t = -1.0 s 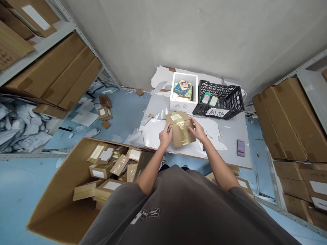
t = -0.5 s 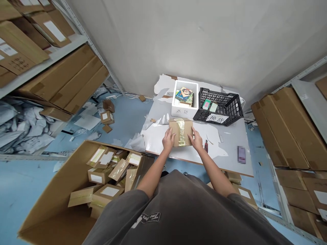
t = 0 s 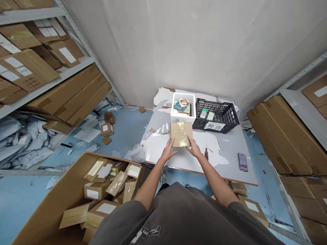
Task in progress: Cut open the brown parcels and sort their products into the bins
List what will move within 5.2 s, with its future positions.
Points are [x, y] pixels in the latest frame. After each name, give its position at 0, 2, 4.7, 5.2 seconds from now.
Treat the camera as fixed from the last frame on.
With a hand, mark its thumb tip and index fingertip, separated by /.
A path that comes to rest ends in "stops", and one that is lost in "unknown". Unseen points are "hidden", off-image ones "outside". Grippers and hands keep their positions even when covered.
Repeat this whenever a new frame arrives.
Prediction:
taped brown cardboard parcel: [181, 134] [180, 137] [184, 145] [184, 144]
red and black utility knife: [206, 154] [206, 154] hidden [183, 142]
right hand: [187, 148]/[188, 135] [185, 150]/[188, 142] unknown

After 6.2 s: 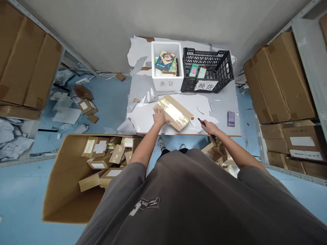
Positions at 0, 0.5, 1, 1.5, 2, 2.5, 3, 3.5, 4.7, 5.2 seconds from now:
taped brown cardboard parcel: [173, 112] [171, 114] [170, 120] [171, 119] [171, 119] [171, 118] [170, 120] [169, 120] [172, 116] [180, 117]
red and black utility knife: [202, 122] [190, 114] [190, 114] [198, 128] [198, 128] [195, 122] [193, 121] [193, 119] [188, 101] [192, 115]
left hand: [174, 121]/[162, 109] [175, 126]/[173, 116] [181, 133]/[180, 120] [181, 134]/[180, 117] [183, 123]/[181, 112] [182, 121]/[180, 111] [182, 123]/[180, 114] [181, 122]/[180, 114] [172, 124]/[163, 118] [180, 128]/[169, 123]
right hand: [200, 126]/[202, 125] [184, 116]/[190, 113] [185, 115]/[188, 114] [189, 124]/[191, 127] [194, 127]/[195, 130] [192, 123]/[191, 122] [192, 123]/[192, 121] [193, 120]/[193, 119] [184, 105]/[189, 102] [184, 120]/[190, 116]

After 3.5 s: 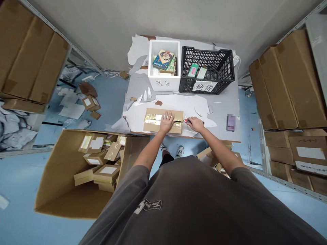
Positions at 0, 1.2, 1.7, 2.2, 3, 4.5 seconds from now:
taped brown cardboard parcel: [163, 121] [167, 118] [175, 119] [176, 115] [170, 120] [169, 122]
red and black utility knife: [188, 121] [184, 103] [188, 118] [190, 110] [191, 125] [196, 124]
left hand: [176, 124]/[175, 116] [165, 126]/[157, 119] [174, 131]/[163, 125] [173, 134]/[181, 122] [177, 136]/[179, 120] [180, 128]/[178, 113]
right hand: [188, 123]/[189, 122] [180, 106]/[186, 104] [179, 122]/[186, 119] [184, 114]/[190, 111] [189, 126]/[189, 127] [197, 123]/[198, 127]

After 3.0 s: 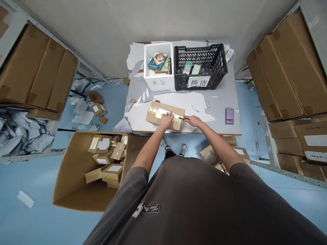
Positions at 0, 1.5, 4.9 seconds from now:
left hand: [173, 131]/[175, 116] [176, 123]/[174, 109] [155, 119]/[160, 121]
right hand: [184, 120]/[185, 121] [191, 117]/[193, 121] [180, 114]/[182, 115]

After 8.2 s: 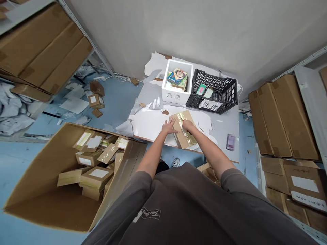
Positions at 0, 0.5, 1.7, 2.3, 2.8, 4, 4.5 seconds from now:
red and black utility knife: [184, 123] [195, 145] [200, 132] [202, 154] [207, 153] [204, 142] [201, 139]
left hand: [181, 133]/[176, 118] [180, 133]/[175, 118] [181, 149]/[187, 136] [181, 146]/[187, 134] [190, 141]/[190, 130] [189, 139]/[189, 129] [178, 131]/[175, 119]
right hand: [183, 128]/[183, 124] [189, 145]/[191, 144] [193, 137]/[199, 133] [193, 145]/[195, 149] [205, 147]/[204, 153] [203, 143]/[204, 143] [192, 139]/[199, 140]

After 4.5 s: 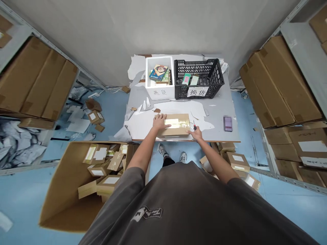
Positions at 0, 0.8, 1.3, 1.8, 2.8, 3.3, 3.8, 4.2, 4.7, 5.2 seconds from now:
taped brown cardboard parcel: [173, 125] [178, 127] [165, 126] stops
red and black utility knife: [195, 127] [191, 131] [180, 116] [192, 132] [189, 132] [192, 136] [192, 139] [194, 145] [191, 136] [188, 131]
left hand: [171, 125]/[166, 114] [171, 140]/[179, 137] [173, 143]/[175, 131] [176, 140]/[176, 127] [176, 141]/[177, 126] [175, 140]/[176, 125] [175, 140]/[176, 123] [177, 136]/[177, 122] [178, 129]/[177, 117] [177, 127]/[175, 119]
right hand: [186, 130]/[193, 129] [183, 133]/[190, 131] [174, 124]/[179, 119] [185, 125]/[187, 129] [183, 131]/[186, 133] [182, 132]/[186, 134] [181, 133]/[186, 135] [183, 138]/[188, 141] [189, 134]/[190, 138] [186, 133]/[188, 130]

